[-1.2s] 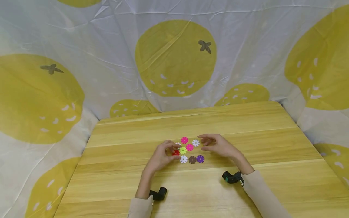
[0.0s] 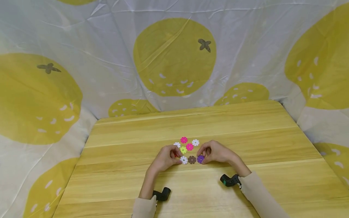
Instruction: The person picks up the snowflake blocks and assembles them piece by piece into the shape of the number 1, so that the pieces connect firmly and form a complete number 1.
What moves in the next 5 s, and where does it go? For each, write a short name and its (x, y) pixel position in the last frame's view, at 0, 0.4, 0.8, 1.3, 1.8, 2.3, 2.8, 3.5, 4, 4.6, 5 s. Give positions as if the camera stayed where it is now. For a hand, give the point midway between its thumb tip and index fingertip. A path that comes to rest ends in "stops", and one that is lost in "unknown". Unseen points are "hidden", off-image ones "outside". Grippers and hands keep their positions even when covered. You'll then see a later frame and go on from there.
white snowflake block: (184, 160) (185, 158) (187, 162) (189, 166) (191, 166) (191, 165) (190, 165) (183, 148) stops
purple snowflake block: (201, 159) (201, 155) (198, 156) (199, 156) (199, 156) (198, 155) (198, 155) (193, 148) (191, 147) stops
left hand: (178, 160) (179, 159) (181, 160) (184, 163) (185, 166) (188, 166) (186, 165) (180, 147) stops
right hand: (197, 160) (196, 156) (193, 156) (194, 155) (194, 156) (194, 154) (195, 154) (189, 147) (188, 146) stops

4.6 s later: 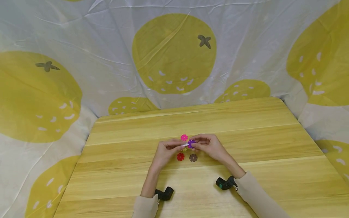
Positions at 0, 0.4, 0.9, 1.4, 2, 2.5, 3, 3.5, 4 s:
white snowflake block: (185, 145) (185, 145) (185, 145) (184, 144) (184, 144) (183, 145) (181, 146) (174, 145) (175, 146)
purple snowflake block: (191, 144) (191, 143) (190, 144) (190, 144) (189, 144) (189, 145) (187, 146) (180, 144) (181, 146)
right hand: (187, 143) (188, 142) (187, 142) (187, 141) (187, 142) (186, 143) (185, 143) (190, 150) (190, 157)

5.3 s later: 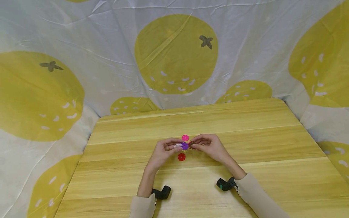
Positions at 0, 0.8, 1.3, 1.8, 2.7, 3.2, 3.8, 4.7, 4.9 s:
white snowflake block: (178, 146) (178, 148) (179, 150) (180, 151) (180, 148) (178, 148) (177, 148) (170, 148) (169, 148)
purple snowflake block: (185, 146) (185, 148) (185, 150) (186, 151) (187, 147) (185, 148) (183, 148) (175, 147) (174, 147)
brown snowflake block: (191, 145) (190, 146) (191, 148) (191, 149) (192, 145) (189, 146) (189, 145) (181, 145) (181, 146)
left hand: (179, 146) (181, 148) (182, 150) (183, 152) (183, 148) (181, 148) (184, 147) (180, 146) (179, 147)
right hand: (188, 145) (187, 146) (187, 148) (187, 148) (188, 144) (189, 145) (188, 145) (196, 138) (194, 140)

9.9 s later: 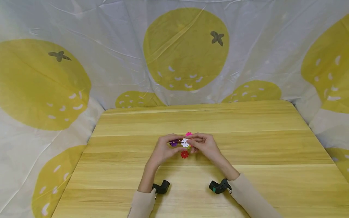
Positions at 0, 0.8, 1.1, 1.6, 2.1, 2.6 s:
purple snowflake block: (173, 143) (165, 145) (166, 145) (167, 145) stops
brown snowflake block: (179, 142) (170, 143) (171, 143) (172, 144) stops
white snowflake block: (185, 143) (176, 143) (177, 143) (178, 144) (180, 145) (181, 146)
red snowflake block: (184, 154) (184, 154) (184, 155) (186, 144) stops
left hand: (183, 144) (174, 144) (174, 144) (176, 145) (177, 146) (178, 147)
right hand: (183, 140) (183, 152) (181, 156) (184, 146) (182, 145) (181, 146)

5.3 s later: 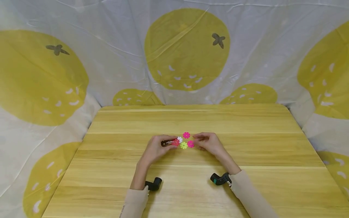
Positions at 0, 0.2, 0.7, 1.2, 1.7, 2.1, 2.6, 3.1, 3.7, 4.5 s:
pink snowflake block: (191, 144) (191, 144) (193, 145) (188, 141) (185, 142) (184, 143) (183, 142) (183, 145) (182, 146) (183, 143)
right hand: (190, 140) (188, 144) (189, 145) (185, 141) (182, 143) (181, 144) (181, 142) (181, 144) (181, 143) (182, 141)

